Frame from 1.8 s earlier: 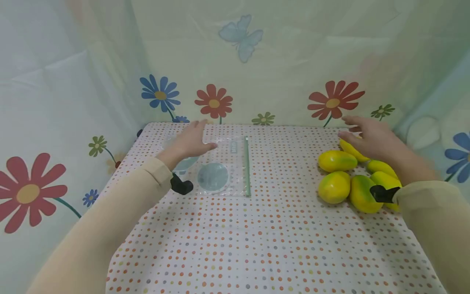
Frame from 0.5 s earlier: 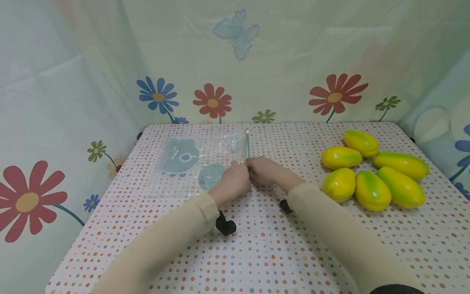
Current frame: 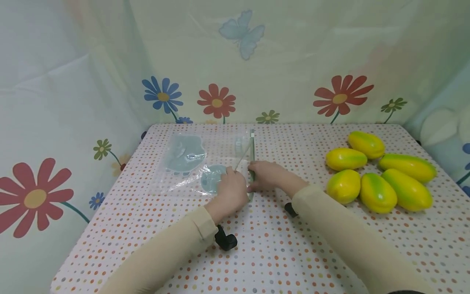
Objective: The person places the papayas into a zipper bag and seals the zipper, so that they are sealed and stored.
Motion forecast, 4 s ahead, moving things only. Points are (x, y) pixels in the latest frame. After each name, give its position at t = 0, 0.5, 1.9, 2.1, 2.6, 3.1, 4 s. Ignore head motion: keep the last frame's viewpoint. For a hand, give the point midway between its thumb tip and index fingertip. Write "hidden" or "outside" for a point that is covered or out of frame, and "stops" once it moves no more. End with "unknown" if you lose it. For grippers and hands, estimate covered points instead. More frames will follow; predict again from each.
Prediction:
yellow-green papaya: (408, 167) (408, 167) (407, 166) (408, 166) (426, 150) (317, 142) (252, 159)
right hand: (258, 178) (258, 178) (437, 162) (436, 164) (457, 146) (334, 138) (267, 154)

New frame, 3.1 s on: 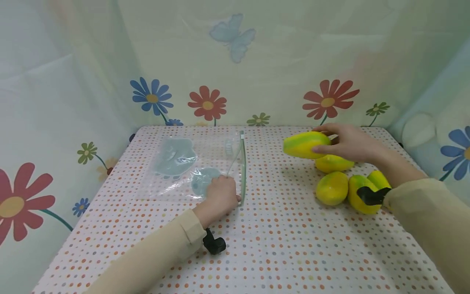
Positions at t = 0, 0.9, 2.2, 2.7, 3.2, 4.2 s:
yellow-green papaya: (307, 145) (244, 162) (218, 153) (212, 153) (208, 152) (207, 152)
left hand: (246, 196) (245, 190) (245, 184) (247, 193) (246, 193) (245, 197)
right hand: (322, 141) (258, 157) (241, 152) (238, 153) (239, 156) (421, 174)

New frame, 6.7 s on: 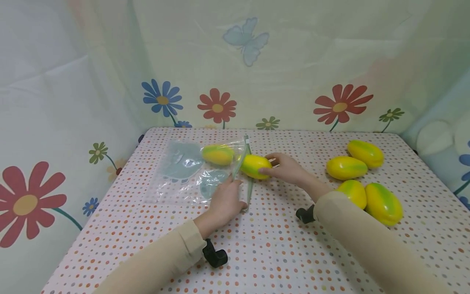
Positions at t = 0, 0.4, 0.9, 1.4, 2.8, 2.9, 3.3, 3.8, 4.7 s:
yellow-green papaya: (218, 154) (218, 154) (207, 151) (200, 151) (183, 155) stops
yellow-green papaya: (256, 167) (246, 163) (236, 160) (231, 160) (215, 158) stops
right hand: (273, 164) (265, 161) (256, 159) (253, 158) (250, 160) (254, 161) (280, 161) (375, 157) (399, 204)

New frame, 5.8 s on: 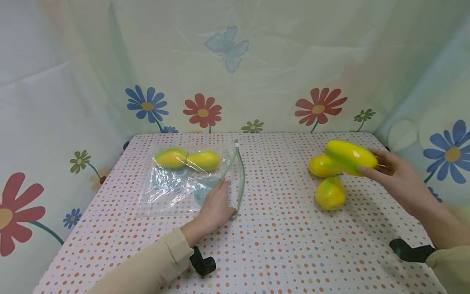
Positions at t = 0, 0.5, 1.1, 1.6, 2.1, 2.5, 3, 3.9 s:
yellow-green papaya: (352, 158) (265, 167) (242, 176) (228, 173) (212, 177) (203, 178) (191, 179) (191, 179)
right hand: (372, 159) (284, 164) (258, 171) (249, 169) (239, 174) (233, 173) (234, 174) (347, 177)

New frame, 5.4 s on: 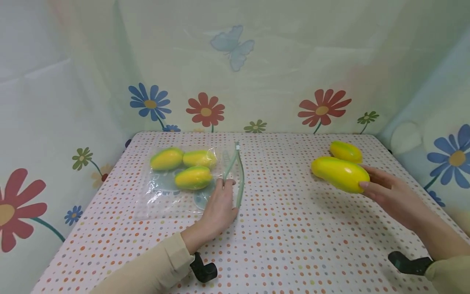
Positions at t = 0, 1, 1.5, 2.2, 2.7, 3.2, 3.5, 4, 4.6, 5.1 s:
yellow-green papaya: (194, 178) (194, 178) (190, 177) (176, 174) (165, 176) (160, 177) stops
yellow-green papaya: (342, 175) (237, 174) (226, 175) (210, 176) (200, 177) (195, 178) stops
right hand: (367, 177) (256, 168) (248, 170) (238, 173) (230, 173) (230, 173) (232, 174) (257, 166) (327, 153) (360, 155)

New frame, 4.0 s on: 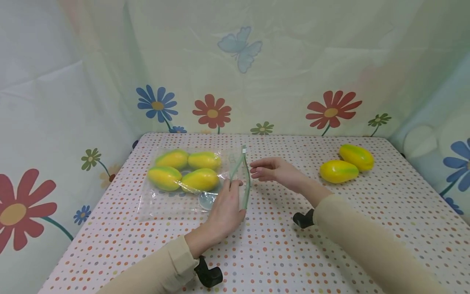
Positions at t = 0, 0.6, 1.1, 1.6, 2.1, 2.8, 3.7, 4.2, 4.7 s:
yellow-green papaya: (339, 171) (339, 171) (339, 171) (339, 171) (338, 175) (325, 176) (256, 190) (248, 191) (232, 189)
right hand: (263, 168) (336, 156) (372, 158) (367, 164) (364, 168) (349, 171) (278, 182) (266, 181) (255, 182)

